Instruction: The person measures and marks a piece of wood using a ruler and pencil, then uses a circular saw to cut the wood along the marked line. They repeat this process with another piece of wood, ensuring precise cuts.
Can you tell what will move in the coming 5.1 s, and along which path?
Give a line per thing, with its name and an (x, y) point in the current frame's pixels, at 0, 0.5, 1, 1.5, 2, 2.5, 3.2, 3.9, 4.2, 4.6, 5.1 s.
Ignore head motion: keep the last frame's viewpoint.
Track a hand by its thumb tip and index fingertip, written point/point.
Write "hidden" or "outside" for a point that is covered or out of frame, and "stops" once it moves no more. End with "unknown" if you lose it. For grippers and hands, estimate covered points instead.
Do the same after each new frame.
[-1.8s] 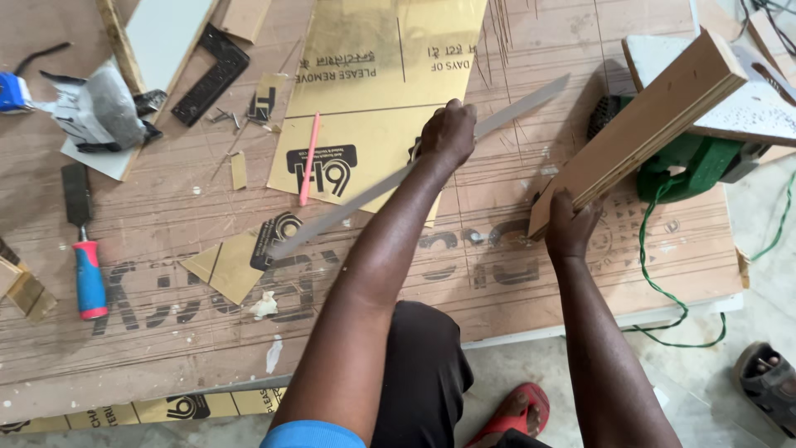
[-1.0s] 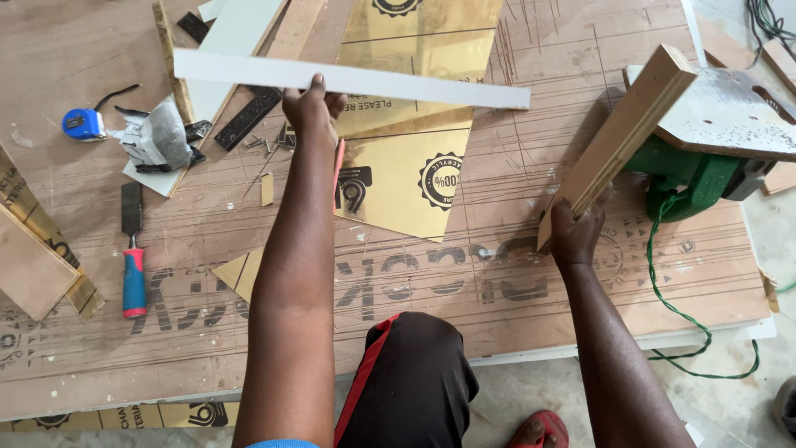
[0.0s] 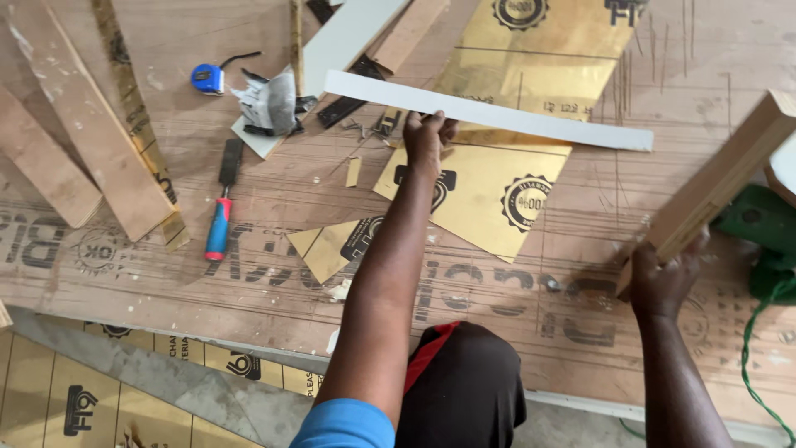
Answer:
white laminate strip with gold backing: (489, 116) (491, 117) (488, 119) (492, 119) (490, 117) (516, 134) stops
short plywood block: (709, 189) (732, 196) (741, 199) (727, 197) (723, 197) (730, 200) (715, 199) (728, 201) stops
left hand: (442, 113)/(439, 108) (449, 119)/(443, 111) (447, 120)/(445, 115) (450, 121)/(449, 115) (446, 120)/(445, 112) (480, 137)/(480, 151) (519, 135)/(520, 128) (529, 143)/(525, 125) stops
right hand: (650, 243)/(691, 220) (660, 247)/(720, 231) (665, 248)/(696, 228) (659, 247)/(694, 223) (654, 250)/(695, 220) (660, 245)/(682, 230) (646, 249)/(653, 245) (652, 253)/(670, 239) (655, 252)/(683, 232) (655, 253)/(691, 233) (656, 251)/(684, 238)

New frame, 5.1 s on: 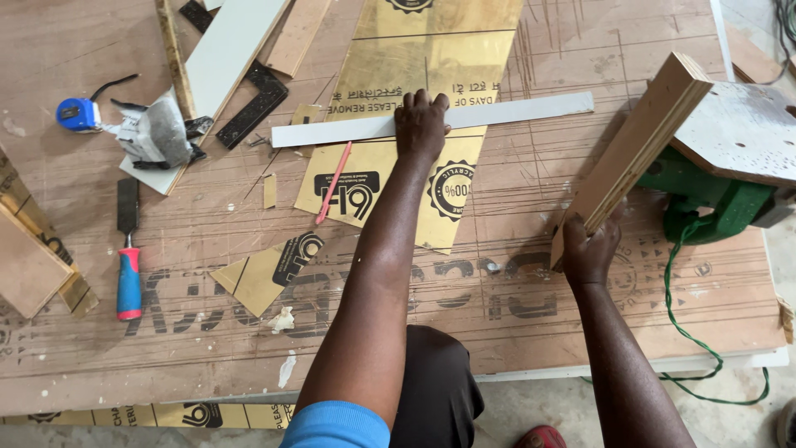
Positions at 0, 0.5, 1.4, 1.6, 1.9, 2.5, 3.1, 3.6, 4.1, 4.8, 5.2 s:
white laminate strip with gold backing: (433, 119) (435, 121) (430, 126) (427, 129) (425, 130) (425, 128) (424, 127) (423, 127) (427, 141) (409, 57) (436, 14)
short plywood block: (631, 157) (633, 158) (627, 156) (625, 161) (631, 160) (631, 163) (632, 160) (628, 158) (624, 156) (613, 164) (596, 156)
left hand: (448, 127)/(442, 108) (451, 127)/(446, 107) (442, 125)/(450, 103) (466, 118)/(491, 99) (479, 117)/(493, 102) (476, 119)/(495, 102) (477, 119)/(493, 101) (471, 110)/(472, 102) (480, 118)/(480, 117) outside outside
right hand: (577, 215)/(600, 198) (578, 214)/(615, 191) (573, 217)/(603, 193) (572, 219)/(600, 192) (572, 217)/(614, 193) (573, 218)/(600, 195) (576, 218)/(590, 197) (575, 218)/(591, 196) (571, 218)/(587, 197) (564, 215)/(571, 203) (554, 208)/(595, 173)

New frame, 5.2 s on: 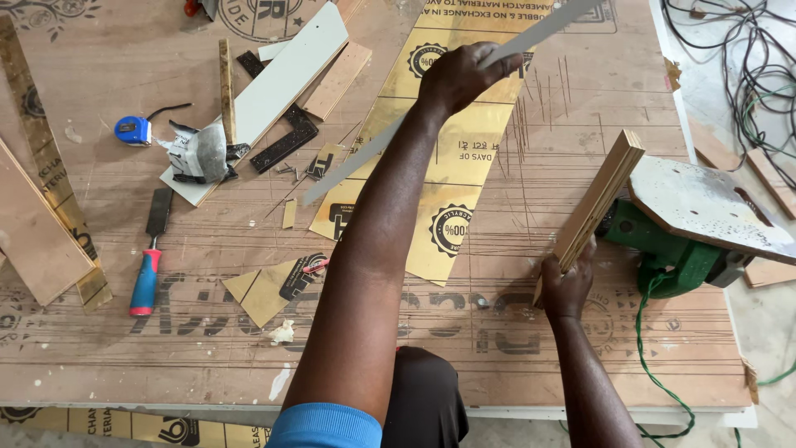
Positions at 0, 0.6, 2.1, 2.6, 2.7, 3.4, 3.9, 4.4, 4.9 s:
white laminate strip with gold backing: (454, 85) (474, 77) (448, 197) (452, 194) (452, 195) (486, 192) (481, 189) stops
short plywood block: (590, 212) (594, 213) (507, 206) (507, 206) (507, 206) (543, 207) (543, 201) (555, 196) (557, 196)
green circular saw: (694, 230) (694, 230) (694, 230) (698, 228) (704, 242) (755, 298) stops
left hand: (518, 65)/(494, 76) (516, 55)/(493, 83) (468, 195)/(473, 165) (470, 201)/(485, 177) (476, 199)/(493, 176) (513, 187)/(534, 172) (516, 199)/(524, 178) (523, 201)/(529, 172) (525, 202)/(527, 175)
right hand: (552, 256)/(589, 228) (556, 254)/(588, 229) (659, 258)/(684, 245) (685, 262)/(714, 252) (693, 279)/(727, 270) (598, 286)/(648, 284) (491, 255)/(536, 222) (495, 255)/(537, 219) (499, 254)/(537, 219)

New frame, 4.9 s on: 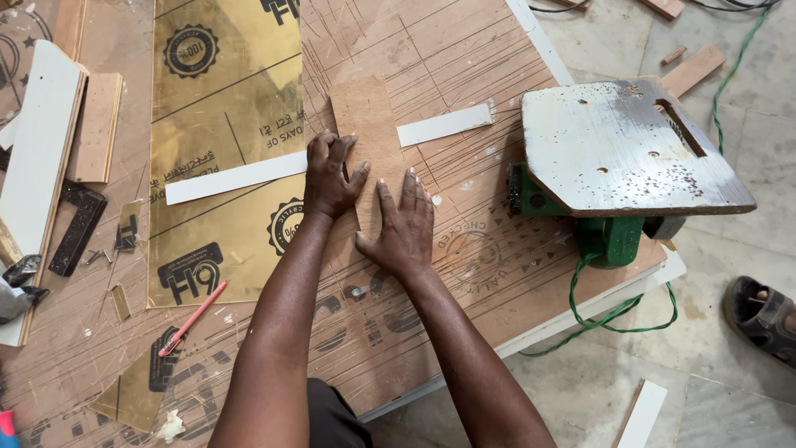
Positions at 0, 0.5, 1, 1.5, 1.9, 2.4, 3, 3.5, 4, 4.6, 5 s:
white laminate strip with gold backing: (331, 156) (335, 151) (336, 152) (338, 153) (341, 169) stops
short plywood block: (371, 162) (374, 166) (375, 167) (375, 168) (376, 171) (381, 171) (366, 180) (370, 182) (373, 181) (379, 174) (378, 174)
green circular saw: (622, 172) (622, 172) (622, 172) (622, 172) (622, 172) (622, 172) (602, 174) (534, 169) (442, 189) (427, 164) (430, 158)
left hand: (366, 167)/(352, 136) (367, 166)/(351, 138) (367, 165)/(352, 138) (368, 166)/(353, 140) (395, 184)/(385, 123) (399, 193)/(389, 130) (394, 203)/(381, 130) (394, 206)/(386, 135) (396, 206)/(388, 136) (404, 199)/(395, 134) (388, 196)/(385, 142)
right hand: (361, 236)/(385, 180) (358, 237)/(385, 180) (357, 237)/(386, 179) (359, 236)/(387, 179) (365, 239)/(392, 181) (696, 272)/(662, 267) (622, 225)/(606, 220) (601, 176)/(601, 168) (474, 217)/(479, 199) (456, 174)/(462, 161) (460, 173)/(459, 158)

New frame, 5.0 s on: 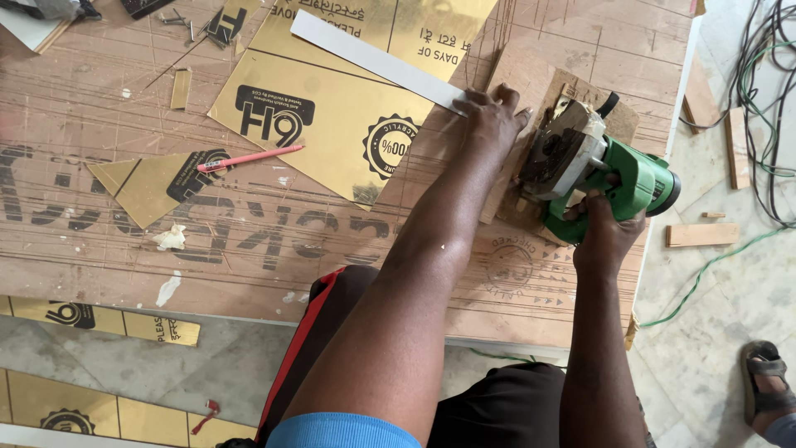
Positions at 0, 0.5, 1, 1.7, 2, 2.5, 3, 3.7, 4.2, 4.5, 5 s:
short plywood block: (506, 134) (503, 135) (506, 132) (504, 131) (503, 129) (504, 132) (506, 129) (504, 130) (513, 132) (536, 183) (525, 279)
green circular saw: (592, 164) (588, 167) (590, 161) (592, 154) (591, 152) (593, 149) (600, 146) (627, 208) (680, 262) (694, 268) (707, 284)
left hand: (478, 155)/(514, 105) (485, 157)/(522, 106) (491, 153)/(527, 102) (485, 157)/(524, 100) (481, 154)/(525, 98) (493, 175)/(524, 99) (484, 178)/(527, 97) (489, 178)/(528, 95) (541, 166)/(537, 91) (548, 210)/(567, 142) (503, 280)/(541, 240)
right hand: (594, 194)/(606, 181) (590, 193)/(606, 176) (593, 193)/(607, 175) (595, 184)/(611, 166) (595, 183)/(611, 164) (595, 180)/(612, 161) (600, 170)/(613, 160) (654, 267)/(651, 252) (674, 321)/(663, 310) (690, 321)/(674, 310) (707, 327)/(694, 312)

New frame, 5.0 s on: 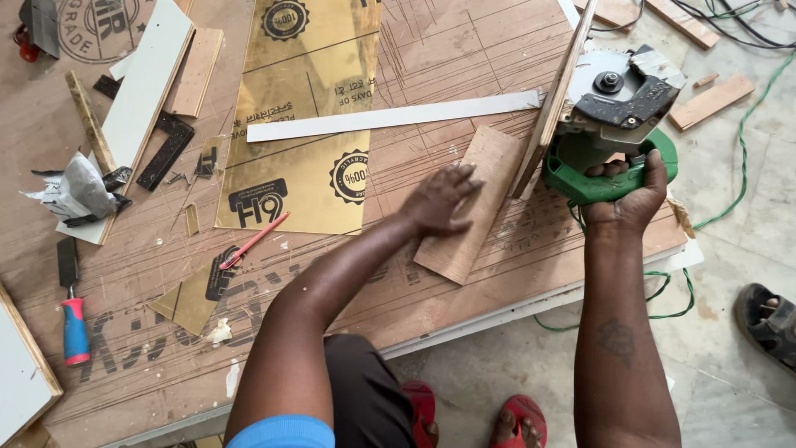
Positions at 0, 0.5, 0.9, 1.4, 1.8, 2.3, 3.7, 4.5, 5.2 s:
white laminate strip with gold backing: (396, 117) (392, 117) (358, 100) (370, 68) (416, 62) (413, 63) (441, 7) (301, 6) (311, 15)
green circular saw: (603, 118) (603, 118) (595, 119) (593, 118) (572, 115) (566, 113) (541, 123) stops
left hand: (472, 225)/(481, 179) (389, 130)/(379, 110) (354, 96)/(351, 96) (363, 80)/(355, 55) (426, 83)/(410, 42) (424, 82)/(409, 40) (340, 42)/(280, 17) (294, 15)/outside (301, 25)/(309, 9)
right hand: (658, 153)/(641, 151) (659, 151)/(637, 155) (654, 156)/(630, 162) (638, 154)/(675, 165) (627, 142)/(654, 119) (625, 137)/(649, 118) outside (555, 51)/(537, 33) (553, 23)/(551, 16)

